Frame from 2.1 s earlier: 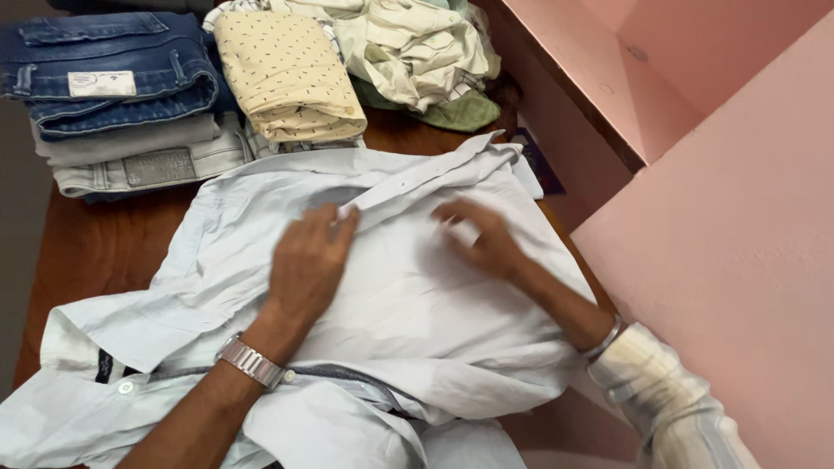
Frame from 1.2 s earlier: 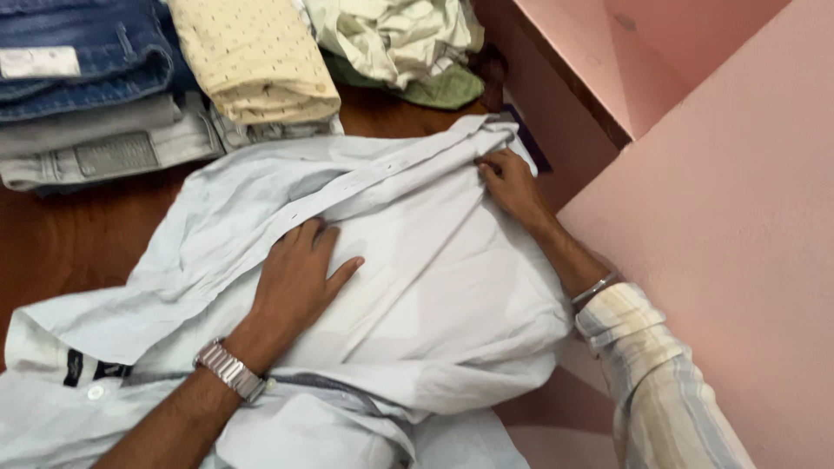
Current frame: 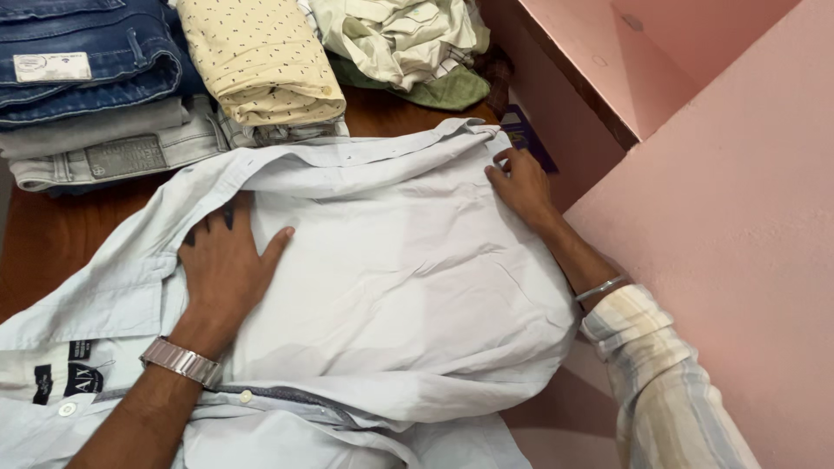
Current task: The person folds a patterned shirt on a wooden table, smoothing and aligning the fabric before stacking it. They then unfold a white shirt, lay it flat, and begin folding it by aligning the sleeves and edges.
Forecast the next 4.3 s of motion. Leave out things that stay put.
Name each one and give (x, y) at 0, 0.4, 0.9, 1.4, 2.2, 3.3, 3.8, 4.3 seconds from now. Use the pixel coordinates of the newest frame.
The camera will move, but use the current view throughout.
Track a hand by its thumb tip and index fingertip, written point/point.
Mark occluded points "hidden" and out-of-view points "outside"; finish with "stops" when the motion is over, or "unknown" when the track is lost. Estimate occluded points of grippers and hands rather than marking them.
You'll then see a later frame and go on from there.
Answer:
left hand: (290, 234)/(240, 186) (286, 231)/(239, 171) (264, 212)/(238, 175) (292, 227)/(273, 196) (295, 232)/(280, 206) (295, 227)/(257, 220) (260, 212)/(236, 184) (273, 220)/(259, 194)
right hand: (488, 168)/(497, 162) (493, 161)/(499, 157) (505, 157)/(499, 155) (494, 141)/(493, 140) (507, 37)/(516, 44) (437, 188)/(443, 158) (469, 185)/(478, 155) (468, 187)/(474, 164)

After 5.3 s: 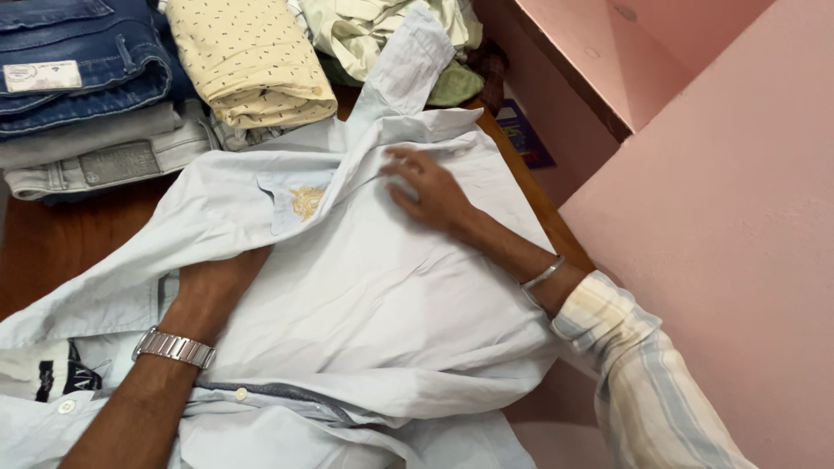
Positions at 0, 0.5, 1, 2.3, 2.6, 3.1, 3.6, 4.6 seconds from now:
left hand: (278, 219)/(264, 194) (269, 220)/(251, 192) (277, 228)/(270, 206) (332, 269)/(306, 237) (362, 303)/(367, 240) (353, 273)/(353, 203) (344, 263)/(345, 208) (214, 245)/(218, 221)
right hand: (389, 194)/(384, 173) (441, 181)/(457, 150) (455, 174)/(473, 148) (470, 181)/(500, 149) (464, 175)/(480, 130) (421, 166)/(411, 125) (444, 164)/(445, 151) (530, 193)/(534, 183)

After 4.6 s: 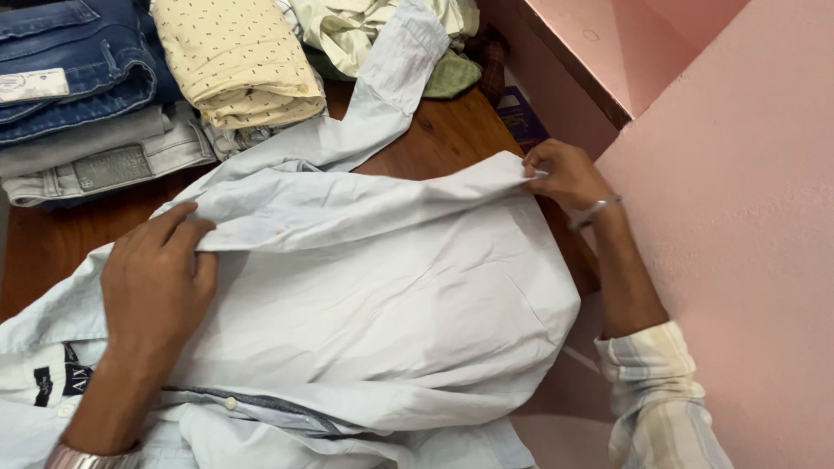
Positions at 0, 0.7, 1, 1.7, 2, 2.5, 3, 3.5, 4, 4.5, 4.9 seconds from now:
pale blue-white button-up shirt with gold crest: (339, 297) (336, 303) (334, 302) (333, 305) (332, 304) (332, 307) (337, 270) stops
left hand: (204, 251)/(207, 227) (228, 290)/(213, 253) (163, 312)/(139, 276) (120, 283)/(107, 257) (105, 272)/(97, 261) (151, 259)/(141, 249) (279, 249)/(238, 205) (298, 270)/(290, 244) (329, 269)/(328, 259) (321, 241)/(325, 248) (317, 240)/(322, 246)
right hand: (526, 185)/(530, 175) (498, 227)/(494, 210) (503, 267)/(501, 249) (539, 184)/(536, 185) (552, 180)/(549, 187) (492, 219)/(503, 196) (461, 172)/(473, 137) (455, 200)/(450, 182) (429, 239)/(408, 219) (399, 237)/(385, 218) (456, 209)/(439, 169)

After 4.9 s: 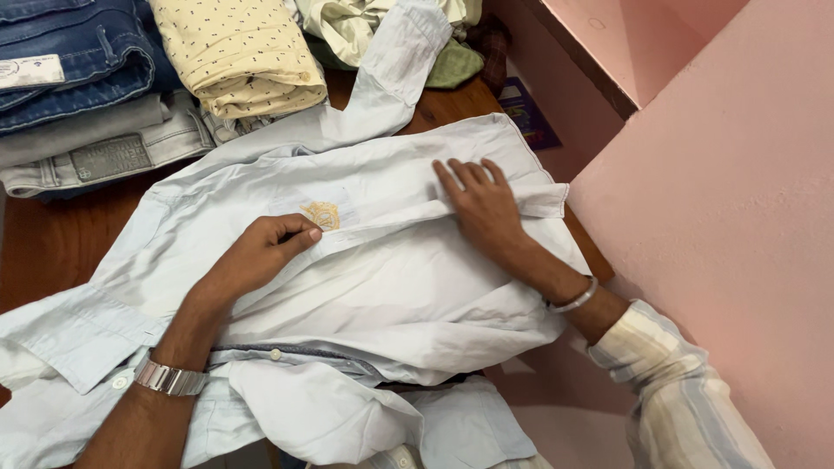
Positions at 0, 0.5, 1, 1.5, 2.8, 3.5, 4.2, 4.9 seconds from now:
pale blue-white button-up shirt with gold crest: (343, 264) (338, 269) (342, 268) (341, 268) (341, 270) (344, 271) (344, 292) (341, 321)
left hand: (318, 236)/(323, 242) (305, 231)/(303, 233) (314, 232)/(276, 194) (339, 283)/(336, 256) (280, 288)/(282, 280) (346, 228)/(309, 183) (351, 256)/(313, 207) (330, 226)/(295, 194)
right hand: (459, 203)/(442, 163) (575, 192)/(559, 184) (414, 209)/(408, 174) (415, 258)/(403, 234) (461, 234)/(457, 227) (359, 221)/(372, 168) (463, 179)/(490, 143) (404, 211)/(422, 166)

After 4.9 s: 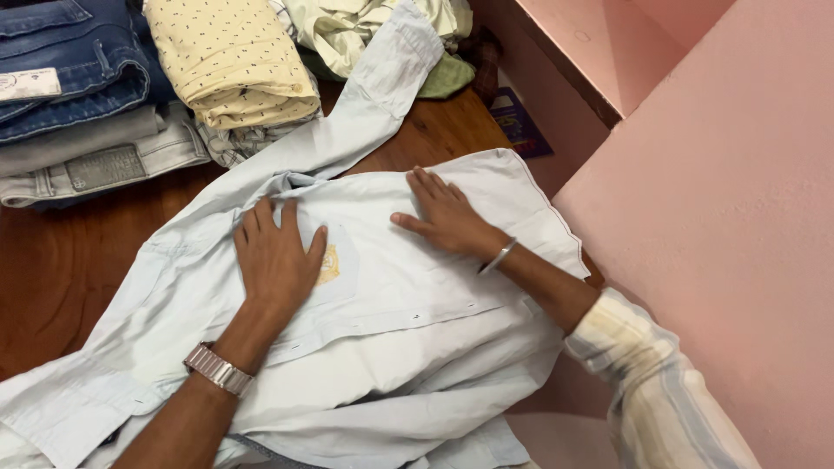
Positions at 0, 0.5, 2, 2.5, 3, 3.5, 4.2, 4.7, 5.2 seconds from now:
pale blue-white button-up shirt with gold crest: (339, 326) (333, 328) (331, 332) (330, 331) (330, 326) (331, 286) (327, 277) stops
left hand: (326, 231)/(291, 200) (303, 226)/(254, 191) (203, 162)/(198, 147) (214, 180)/(197, 146) (296, 276)/(247, 227) (286, 240)/(241, 202) (280, 235)/(239, 197) (246, 400)/(249, 336) (223, 377)/(221, 370)
right hand: (400, 215)/(418, 170) (436, 172)/(452, 143) outside (288, 17)/outside (444, 209)/(456, 170) (427, 165)/(433, 134) (450, 159)/(466, 129) (508, 342)/(491, 338) (476, 362)/(463, 361)

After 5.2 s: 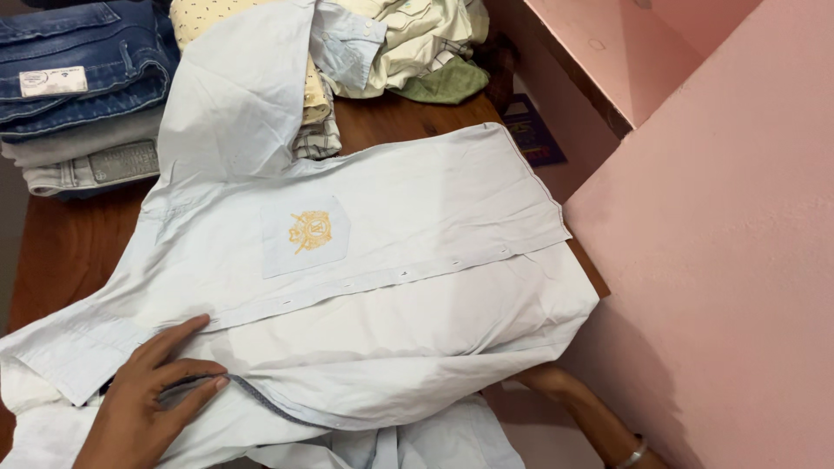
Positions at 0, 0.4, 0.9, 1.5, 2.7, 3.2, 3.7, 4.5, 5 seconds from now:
pale blue-white button-up shirt with gold crest: (332, 287) (329, 294) (328, 289) (334, 287) (325, 262) (318, 236) (312, 227) (313, 238) (325, 237)
left hand: (226, 382)/(224, 374) (208, 386)/(203, 378) (228, 331)/(217, 327) (118, 418)/(99, 404) (266, 299)/(211, 252) (255, 256)/(210, 211) (325, 366)/(283, 315) (289, 312)/(250, 303) (277, 206)/(257, 193)
right hand: (479, 384)/(467, 381) (536, 365)/(505, 362) (637, 278)/(580, 250) (521, 229)/(533, 199) (462, 229)/(472, 193) (450, 201)/(462, 170) (516, 214)/(533, 196) (569, 230)/(555, 203) (538, 184)/(534, 167)

